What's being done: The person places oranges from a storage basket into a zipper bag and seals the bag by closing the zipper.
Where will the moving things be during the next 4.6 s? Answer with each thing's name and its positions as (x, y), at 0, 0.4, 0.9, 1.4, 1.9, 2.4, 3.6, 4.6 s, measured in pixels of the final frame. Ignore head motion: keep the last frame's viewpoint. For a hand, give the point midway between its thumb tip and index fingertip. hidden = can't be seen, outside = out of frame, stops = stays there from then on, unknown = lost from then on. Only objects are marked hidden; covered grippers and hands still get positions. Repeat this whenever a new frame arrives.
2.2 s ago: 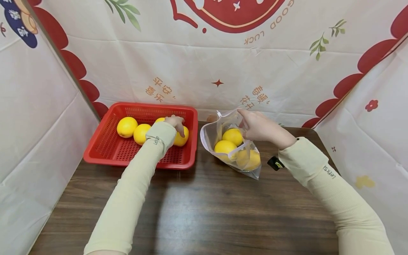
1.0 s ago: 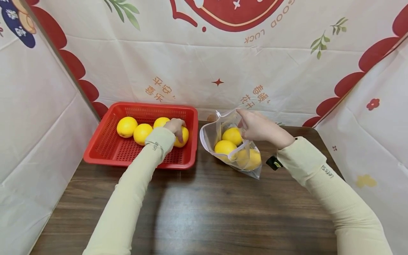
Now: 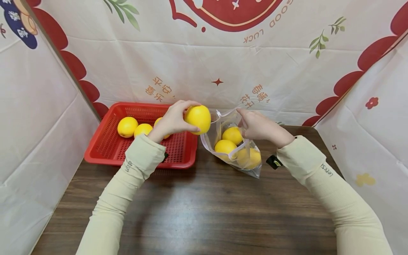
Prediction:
orange: (198, 120) (215, 132) (214, 139) (220, 139) (215, 140) (218, 145) stops
left hand: (207, 118) (224, 128) (224, 136) (226, 132) (223, 132) (197, 112) (177, 125) (181, 125)

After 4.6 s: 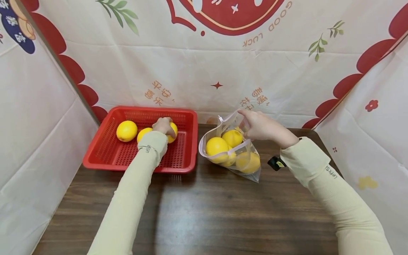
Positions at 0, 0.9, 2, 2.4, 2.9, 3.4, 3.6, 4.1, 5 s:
orange: (168, 132) (206, 130) (232, 140) (246, 145) stops
left hand: (180, 129) (216, 126) (237, 138) (223, 128) (193, 117) (165, 117) (161, 120) (162, 131) (163, 133)
right hand: (248, 123) (246, 123) (247, 120) (252, 120) (255, 120) stops

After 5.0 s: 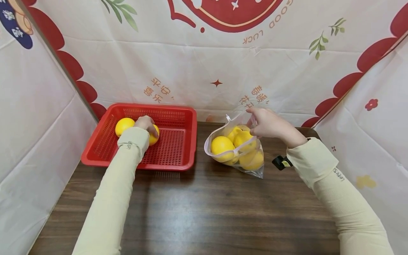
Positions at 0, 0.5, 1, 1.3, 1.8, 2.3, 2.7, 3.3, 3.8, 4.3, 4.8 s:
orange: (150, 135) (165, 126) (197, 127) (215, 130) (235, 138) (243, 146) (248, 150) stops
left hand: (162, 131) (180, 120) (210, 122) (228, 126) (245, 133) (254, 141) (245, 135) (183, 115) (146, 117) (139, 123) (137, 124)
right hand: (256, 120) (256, 120) (256, 120) (255, 120) (254, 120) (255, 120) (257, 119) (262, 119) stops

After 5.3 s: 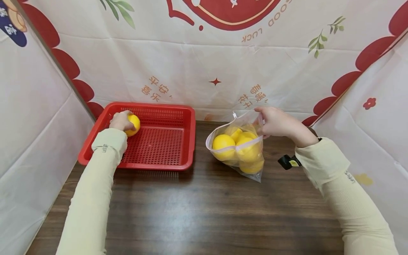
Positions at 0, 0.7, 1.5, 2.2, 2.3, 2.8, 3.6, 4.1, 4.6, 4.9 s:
clear zipper bag: (238, 146) (238, 147) (240, 147) (239, 146) (240, 147) (244, 152) (233, 142) (234, 152) stops
orange: (130, 125) (184, 123) (241, 134) (234, 134) (234, 134) (244, 156) (227, 151) (240, 156) (234, 156) (236, 154)
left hand: (141, 121) (193, 121) (251, 132) (232, 116) (236, 119) (240, 136) (218, 114) (210, 128) (210, 126) (207, 130)
right hand: (263, 119) (262, 120) (262, 121) (262, 121) (264, 122) (266, 125) (273, 150) (285, 135) (282, 134) (289, 136)

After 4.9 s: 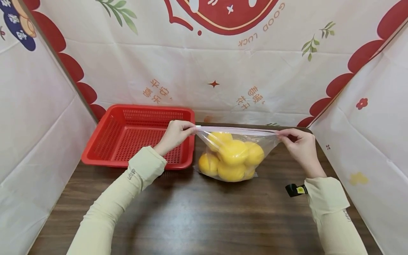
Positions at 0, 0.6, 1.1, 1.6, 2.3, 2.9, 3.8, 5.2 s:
left hand: (205, 130) (207, 127) (207, 127) (207, 128) (207, 129) (206, 130) (203, 130) (237, 114)
right hand: (284, 135) (281, 132) (215, 121) (204, 127) (214, 129) (227, 133) (255, 136) (237, 182)

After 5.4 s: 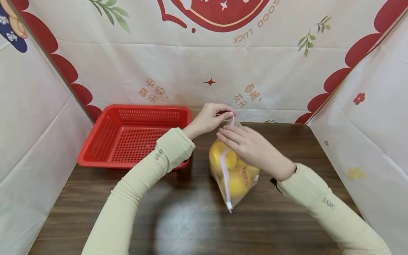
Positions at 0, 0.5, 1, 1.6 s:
left hand: (240, 115) (241, 158) (225, 148) unknown
right hand: (234, 144) (245, 134) (260, 141) unknown

